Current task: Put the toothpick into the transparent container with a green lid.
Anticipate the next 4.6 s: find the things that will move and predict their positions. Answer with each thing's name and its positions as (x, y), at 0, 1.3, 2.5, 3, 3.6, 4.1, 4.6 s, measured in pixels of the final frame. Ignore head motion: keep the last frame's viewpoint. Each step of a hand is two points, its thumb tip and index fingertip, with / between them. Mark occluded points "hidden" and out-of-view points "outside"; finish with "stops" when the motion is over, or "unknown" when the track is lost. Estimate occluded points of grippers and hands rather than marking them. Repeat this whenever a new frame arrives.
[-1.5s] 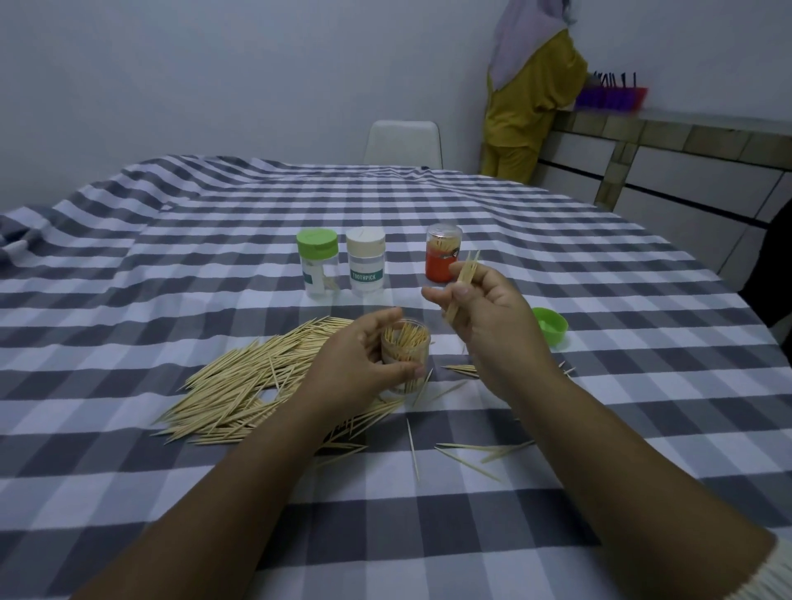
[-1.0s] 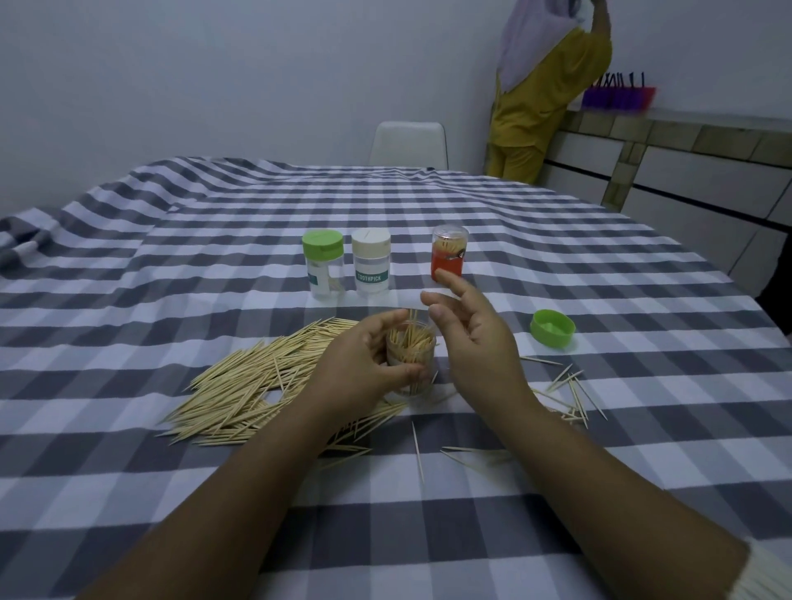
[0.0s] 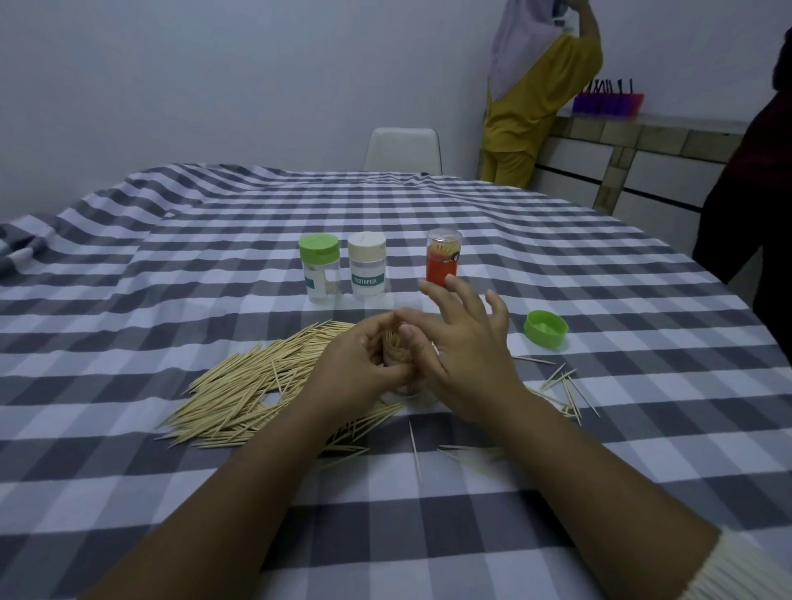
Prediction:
bunch of toothpicks: (561, 392) (539, 407) (467, 377) (460, 277) (408, 339) (409, 340) hidden
right hand: (408, 321)/(395, 309) (550, 406)/(535, 393) (481, 368)/(471, 363) (448, 275)/(435, 275) (417, 305)/(412, 285) (434, 303)/(426, 300) (491, 396)/(472, 395)

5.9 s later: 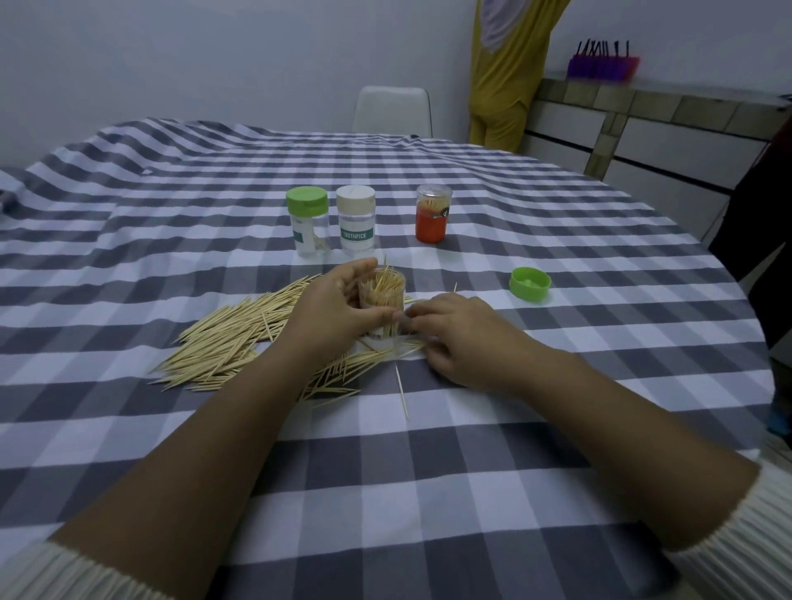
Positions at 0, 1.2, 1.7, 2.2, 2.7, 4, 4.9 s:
bunch of toothpicks: (410, 346) (419, 348) (402, 366) (421, 368) (401, 366) (396, 273) (379, 283)
right hand: (420, 340)/(393, 317) (434, 347)/(416, 340) (395, 376)/(410, 374) (440, 367)/(410, 359) (415, 355)/(411, 353) (398, 252)/(391, 245) (390, 265)/(375, 250)

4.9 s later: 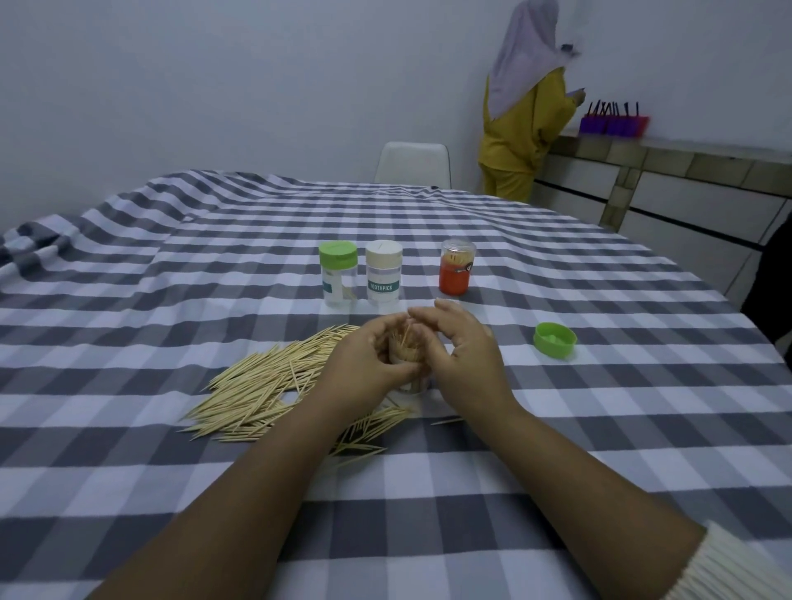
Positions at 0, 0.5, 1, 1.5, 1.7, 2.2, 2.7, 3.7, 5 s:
clear toothpick container: (410, 361) (395, 348) (397, 348) (395, 351) (397, 354) (420, 365) stops
bunch of toothpicks: hidden hidden (362, 428) (386, 422) (418, 407) (465, 306) (423, 343) hidden hidden
left hand: (421, 371)/(414, 315) (399, 367)/(393, 310) (404, 368)/(392, 310) (406, 369)/(391, 310) (411, 371)/(392, 311) (434, 384)/(419, 319) (435, 385)/(419, 319) (436, 381)/(423, 317) (442, 381)/(420, 313)
right hand: (419, 320)/(404, 305) (386, 406)/(368, 407) (369, 418)/(349, 410) (401, 409)/(386, 398) (429, 395)/(419, 397) (463, 296)/(456, 301) (440, 310)/(439, 289) (446, 310)/(427, 306) (517, 327)/(529, 312)

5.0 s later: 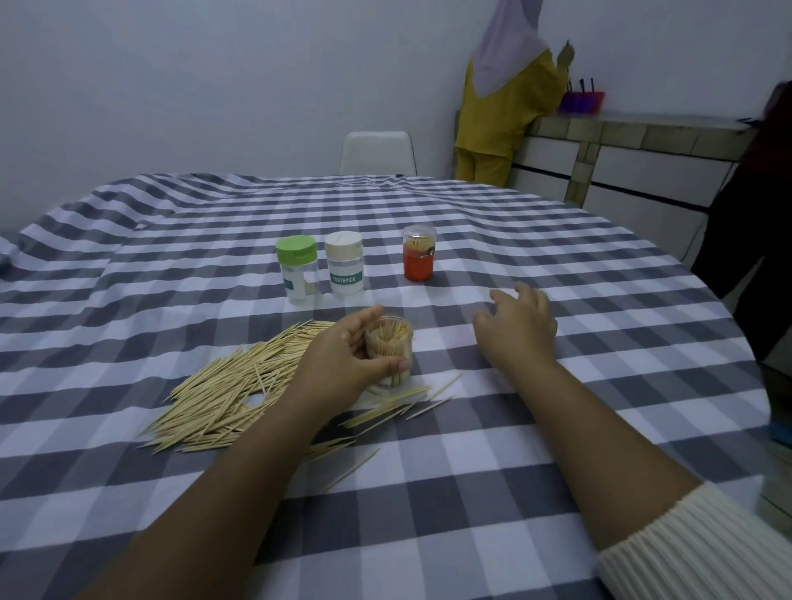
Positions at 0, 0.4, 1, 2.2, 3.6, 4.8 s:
green lid: hidden (485, 315) (405, 319) (391, 324) stops
right hand: (482, 307)/(493, 291) (476, 321)/(484, 326) (393, 337)/(411, 271) (366, 342)/(395, 288) (366, 345)/(394, 299) (379, 342)/(393, 291)

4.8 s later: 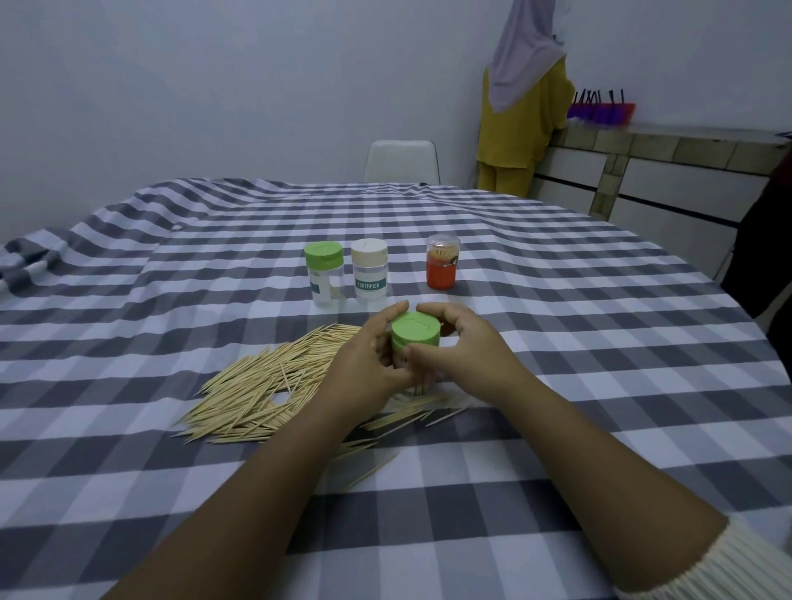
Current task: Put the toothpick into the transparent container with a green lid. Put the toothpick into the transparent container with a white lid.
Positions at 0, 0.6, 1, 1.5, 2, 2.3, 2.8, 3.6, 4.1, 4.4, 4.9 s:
clear toothpick container: (416, 369) (416, 369) (413, 357) (417, 292) (409, 282) stops
green lid: (416, 330) (415, 332) (413, 317) (418, 259) (411, 251) stops
clear container with teal label: (370, 280) (370, 280) (370, 280) (370, 280) (377, 277) (377, 279) (394, 312) (416, 365) stops
white lid: (369, 251) (369, 251) (369, 251) (369, 251) (379, 250) (379, 251) (388, 275) (415, 323) stops
left hand: (423, 376)/(406, 303) (418, 375)/(404, 301) (425, 363)/(396, 290) (384, 267)/(355, 226) (390, 261)/(357, 226) (390, 266)/(364, 235) (404, 297)/(372, 258) (430, 361)/(392, 289) (428, 357)/(399, 295) stops
right hand: (401, 347)/(416, 298) (403, 353)/(412, 306) (400, 340)/(410, 293) (400, 269)/(424, 248) (394, 261)/(422, 245) (400, 265)/(420, 248) (430, 284)/(421, 267) (395, 335)/(410, 302) (394, 344)/(407, 302) (395, 340)/(408, 286) (391, 337)/(412, 271)

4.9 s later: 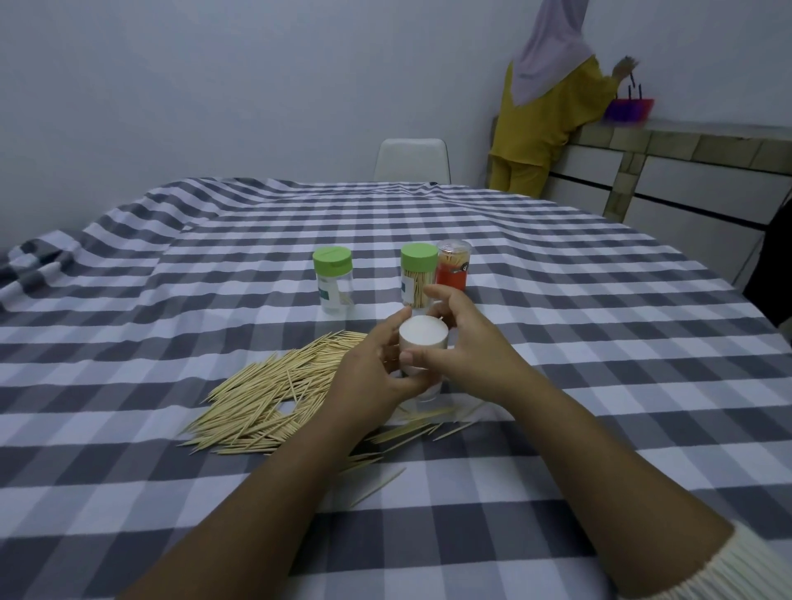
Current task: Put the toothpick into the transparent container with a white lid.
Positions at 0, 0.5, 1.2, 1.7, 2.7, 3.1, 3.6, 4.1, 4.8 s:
clear container with teal label: (423, 374) (422, 363) (421, 363) (418, 362) (412, 360) (410, 359) (411, 359) (411, 361) (422, 363)
white lid: (423, 333) (464, 314) (443, 361) stops
bunch of toothpicks: hidden hidden hidden hidden (350, 296) (378, 301) (411, 358) stops
left hand: (435, 373)/(410, 305) (436, 380)/(414, 307) (389, 372)/(391, 317) (385, 348)/(383, 344) (357, 292)/(368, 288) (386, 306)/(406, 301) (398, 316)/(412, 311) (383, 358)/(392, 343) (377, 356)/(391, 341)
right hand: (400, 348)/(421, 280) (442, 321)/(448, 270) (407, 374)/(420, 309) (403, 368)/(419, 313) (394, 368)/(409, 310) (393, 368)/(407, 306) (394, 364)/(410, 307) (394, 369)/(407, 313) (405, 366)/(419, 310)

